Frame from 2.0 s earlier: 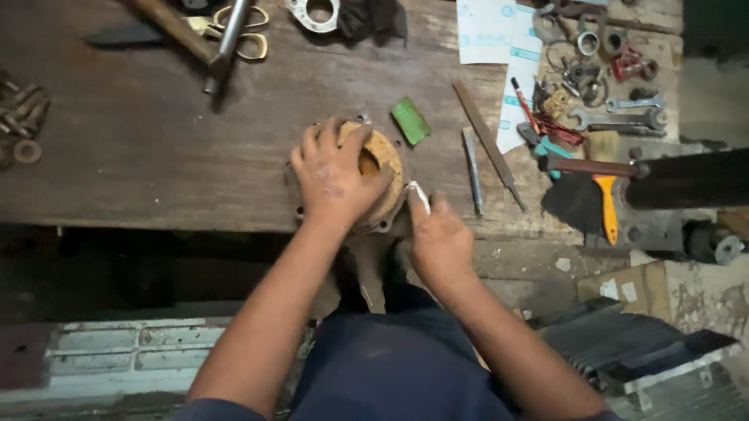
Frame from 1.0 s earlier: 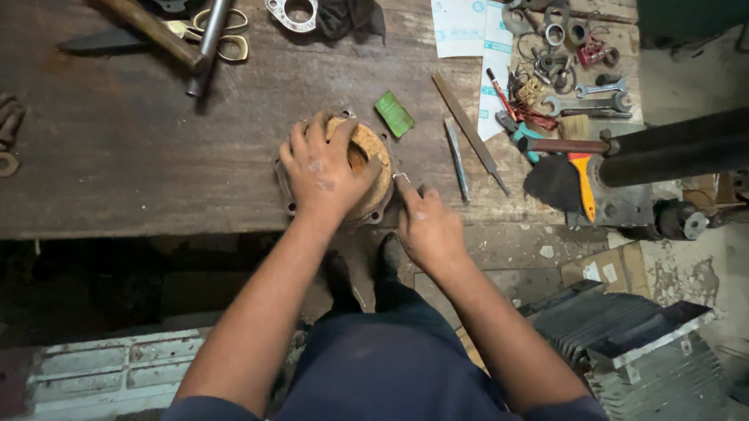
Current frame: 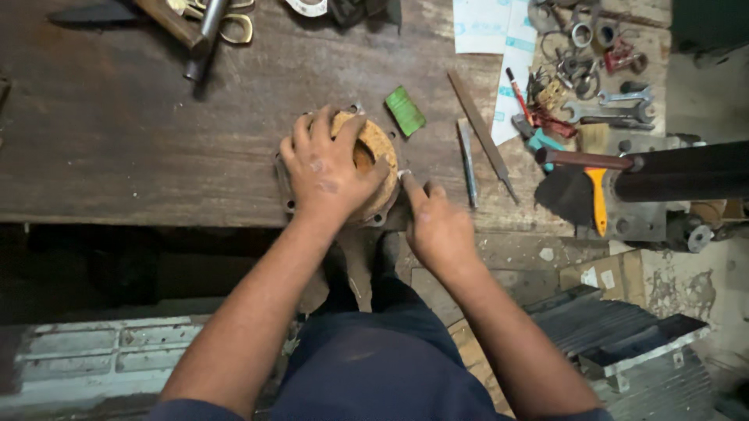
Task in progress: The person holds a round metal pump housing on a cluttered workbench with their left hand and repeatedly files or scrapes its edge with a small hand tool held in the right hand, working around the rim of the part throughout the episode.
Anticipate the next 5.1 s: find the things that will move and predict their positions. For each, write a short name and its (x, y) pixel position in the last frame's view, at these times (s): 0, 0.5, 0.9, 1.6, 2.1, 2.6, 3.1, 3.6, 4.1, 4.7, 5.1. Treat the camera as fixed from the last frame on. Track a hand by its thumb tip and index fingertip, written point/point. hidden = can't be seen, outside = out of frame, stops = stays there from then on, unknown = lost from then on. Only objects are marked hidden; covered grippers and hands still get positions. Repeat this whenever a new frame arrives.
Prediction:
small hand scraper: (408, 186) (411, 178) (412, 177) (408, 166) (404, 151) (407, 154) (403, 146) (402, 143) (404, 160) (398, 136) (405, 146)
left hand: (383, 165)/(359, 119) (387, 166)/(361, 120) (387, 163)/(361, 120) (389, 164)/(361, 120) (386, 166)/(362, 117) (388, 176)/(370, 126) (388, 173)/(370, 124) (373, 175)/(376, 126) (377, 174)/(350, 112) stops
right hand: (420, 218)/(411, 176) (424, 212)/(412, 173) (419, 206)/(409, 169) (422, 205)/(407, 162) (418, 192)/(407, 153) (419, 194)/(411, 158) (421, 184)/(415, 158) (420, 191)/(408, 158) (413, 192)/(403, 153) (419, 173)/(401, 140) (416, 172)/(402, 143)

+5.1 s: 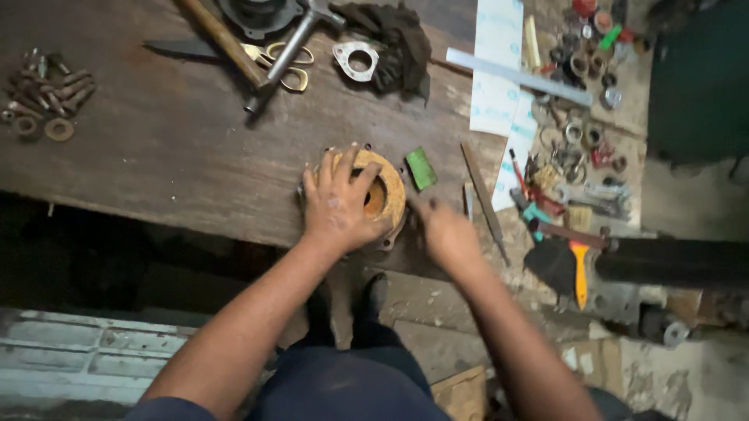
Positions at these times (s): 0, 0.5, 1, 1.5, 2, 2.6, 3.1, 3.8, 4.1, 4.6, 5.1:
rusty round pump housing: (356, 196) (355, 199) (355, 199) (354, 197) (360, 213) (359, 207) (357, 203) (355, 196) stops
small hand scraper: (413, 200) (415, 211) (411, 191) (439, 212) (441, 254) (425, 219) (432, 206) (418, 185) (415, 193) (418, 189) (417, 180)
left hand: (388, 219)/(374, 163) (386, 224)/(378, 167) (386, 223)/(378, 168) (383, 218)/(377, 163) (389, 209)/(353, 167) (391, 202)/(373, 164) (389, 198)/(366, 164) (385, 185)/(363, 160) stops
right hand: (420, 225)/(411, 196) (424, 219)/(412, 188) (416, 217)/(408, 184) (431, 221)/(426, 198) (440, 267)/(442, 241) (436, 225)/(432, 213) (424, 203)/(436, 203) (411, 185)/(424, 183) (413, 190)/(422, 183) (414, 186)/(423, 184) (411, 183)/(423, 179)

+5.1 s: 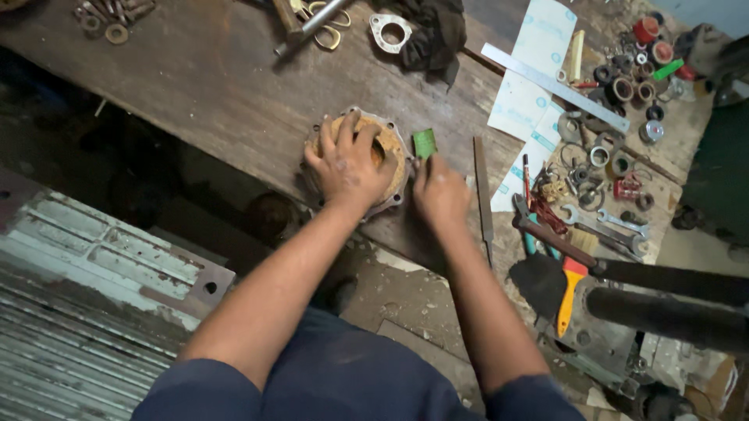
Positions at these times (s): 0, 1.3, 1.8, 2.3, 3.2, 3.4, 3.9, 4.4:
small hand scraper: (425, 167) (426, 175) (425, 170) (426, 169) (420, 181) (419, 159) (415, 183) (418, 185)
left hand: (390, 159)/(374, 128) (394, 169)/(376, 121) (393, 173)/(375, 125) stops
right hand: (418, 168)/(431, 167) (423, 184)/(430, 173) (420, 179)/(430, 173) (421, 177)/(430, 170) (417, 180)/(425, 172) (416, 169)/(425, 165) (410, 177)/(418, 170) (413, 181)/(423, 176)

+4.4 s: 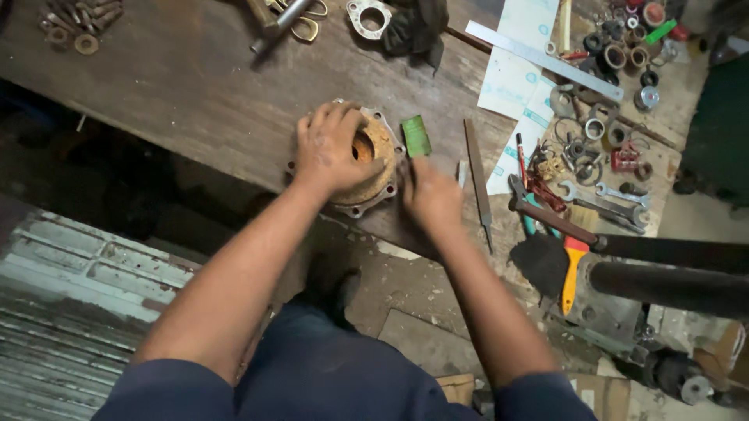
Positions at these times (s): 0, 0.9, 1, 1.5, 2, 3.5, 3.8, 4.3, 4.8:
small hand scraper: (411, 173) (416, 195) (417, 181) (408, 197) (404, 199) (381, 212) (404, 200) (382, 211) (403, 206)
right hand: (406, 169)/(415, 164) (409, 183)/(421, 178) (409, 179)/(420, 181) (404, 188)/(415, 190) (400, 194)/(410, 195) (388, 203)/(398, 205) (388, 201)/(399, 206) (390, 204)/(398, 200) (388, 205)/(399, 207)

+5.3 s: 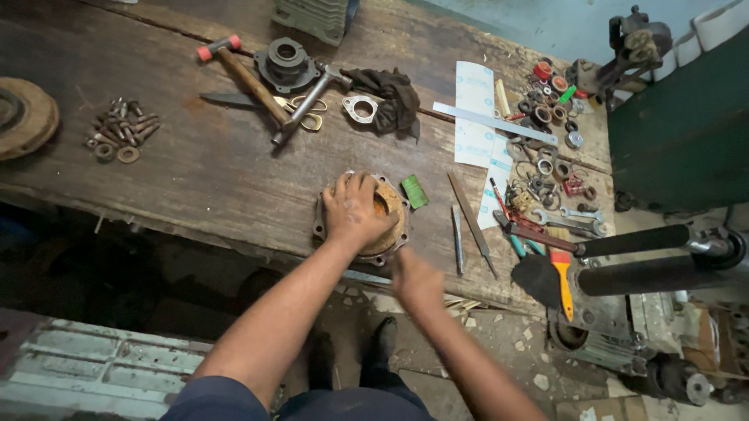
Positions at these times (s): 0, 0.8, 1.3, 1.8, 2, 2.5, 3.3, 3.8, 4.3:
small hand scraper: (397, 262) (439, 267) (425, 217) (422, 225) (418, 210) (408, 246) (418, 235) (420, 237) (413, 251)
left hand: (400, 215)/(373, 175) (399, 231)/(384, 181) stops
right hand: (399, 253)/(405, 251) (430, 267)/(439, 263) (412, 206)/(424, 200) (411, 218)/(418, 212) (414, 210)/(422, 202) (408, 253)/(410, 238) (415, 237)/(417, 232) (417, 236)/(424, 236) (414, 238)/(422, 237)

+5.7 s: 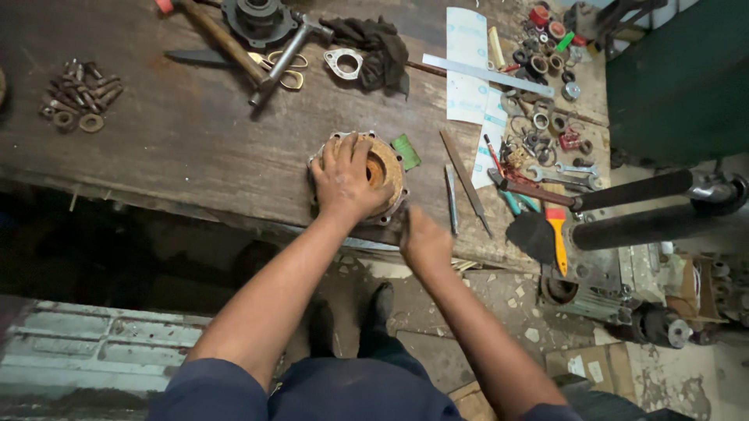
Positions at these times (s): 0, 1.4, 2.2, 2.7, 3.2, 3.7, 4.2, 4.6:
small hand scraper: (406, 221) (405, 216) (403, 218) (401, 219) (415, 203) (406, 216) stops

